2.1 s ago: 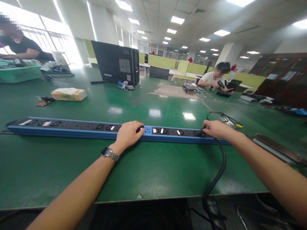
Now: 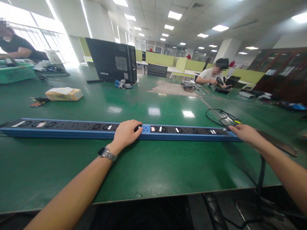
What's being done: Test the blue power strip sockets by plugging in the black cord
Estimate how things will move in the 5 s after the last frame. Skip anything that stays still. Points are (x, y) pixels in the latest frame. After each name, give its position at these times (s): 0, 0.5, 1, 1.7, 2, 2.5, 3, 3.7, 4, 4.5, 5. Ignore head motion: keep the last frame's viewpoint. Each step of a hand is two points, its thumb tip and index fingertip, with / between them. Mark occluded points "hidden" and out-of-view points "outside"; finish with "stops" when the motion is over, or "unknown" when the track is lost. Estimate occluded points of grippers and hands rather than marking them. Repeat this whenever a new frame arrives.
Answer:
black power cord with plug: (230, 128) (227, 130) (232, 127) (238, 122) (235, 130) (231, 131) (229, 130) (225, 130) (224, 132) (225, 131) (250, 115)

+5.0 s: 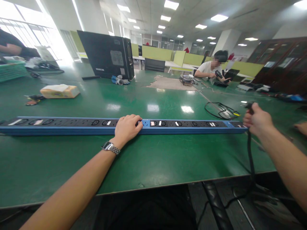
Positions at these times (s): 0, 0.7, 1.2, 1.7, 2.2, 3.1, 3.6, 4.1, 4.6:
black power cord with plug: (250, 107) (204, 122) (204, 123) (203, 124) (202, 124) (175, 121) (173, 122) stops
right hand: (248, 105)/(243, 113) (204, 119)/(210, 127) (202, 121)/(210, 129) (200, 122)/(208, 131) (204, 118)/(211, 126) (172, 118)/(178, 124) (169, 120)/(176, 123) (170, 121)/(177, 127) (169, 121)/(178, 126)

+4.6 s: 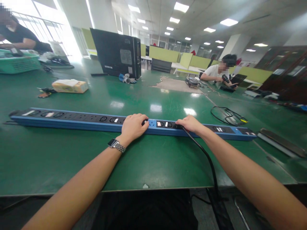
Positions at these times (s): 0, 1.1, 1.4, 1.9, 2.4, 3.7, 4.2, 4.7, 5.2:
black power cord with plug: (178, 125) (153, 120) (153, 121) (150, 125) (152, 123) (143, 111) (70, 102) (121, 113) (121, 119)
left hand: (148, 121)/(148, 120) (142, 115)/(143, 114) (143, 117)/(144, 119) (145, 116)/(145, 125) (147, 118)/(146, 121) (142, 114)/(146, 104) (80, 99)/(73, 94) (120, 107)/(126, 110) (128, 115)/(131, 115)
right hand: (176, 122)/(184, 128) (151, 115)/(158, 124) (151, 118)/(157, 124) (145, 119)/(153, 124) (167, 108)/(169, 118) (163, 113)/(167, 121) stops

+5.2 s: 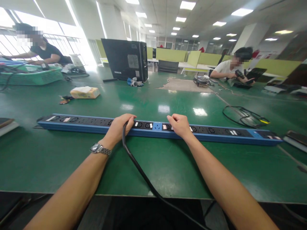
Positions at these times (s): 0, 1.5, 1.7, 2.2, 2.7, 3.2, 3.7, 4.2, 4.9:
black power cord with plug: (127, 123) (159, 126) (160, 126) (157, 128) (187, 126) (184, 128) (187, 128) (188, 128) (191, 118)
left hand: (133, 118)/(137, 119) (163, 124)/(164, 123) (164, 126)/(164, 123) (161, 127)/(164, 122) (189, 128)/(191, 122) (190, 128)/(189, 123) (184, 128)/(188, 121) (187, 136)/(184, 124) (186, 136)/(182, 125)
right hand: (168, 116)/(173, 125) (168, 116)/(173, 124) (172, 113)/(175, 122) (226, 120)/(225, 124) (221, 121)/(221, 125) (220, 122)/(220, 126) (186, 121)/(187, 124) (185, 121)/(188, 127) (193, 117)/(192, 115)

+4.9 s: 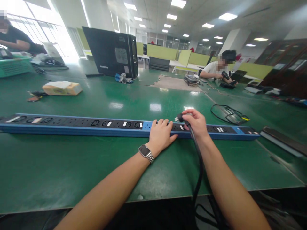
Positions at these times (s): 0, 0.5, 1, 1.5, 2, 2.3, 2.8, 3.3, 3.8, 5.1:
black power cord with plug: (182, 118) (217, 127) (210, 129) (236, 111) (239, 128) (236, 128) (232, 130) (250, 114) (238, 129) (235, 128)
right hand: (184, 116)/(183, 115) (217, 126)/(216, 124) (210, 127)/(209, 127) (236, 113)/(236, 110) (239, 128)/(241, 127) (238, 130)/(238, 128) (234, 130)/(234, 128) (246, 117)/(248, 115) (237, 127)/(238, 128) (233, 125)/(234, 127)

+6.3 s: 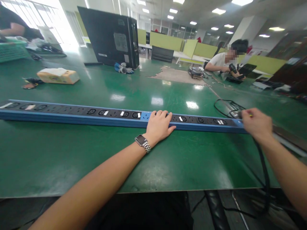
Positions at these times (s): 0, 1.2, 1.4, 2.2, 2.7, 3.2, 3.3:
black power cord with plug: (241, 114) (209, 118) (208, 119) (207, 119) (180, 116) (174, 117) (172, 116)
right hand: (245, 110)/(246, 111) (208, 112)/(210, 115) (207, 114)/(210, 116) (208, 110)/(211, 113) (178, 110)/(180, 116) (173, 108)/(177, 110) (172, 109)/(176, 110)

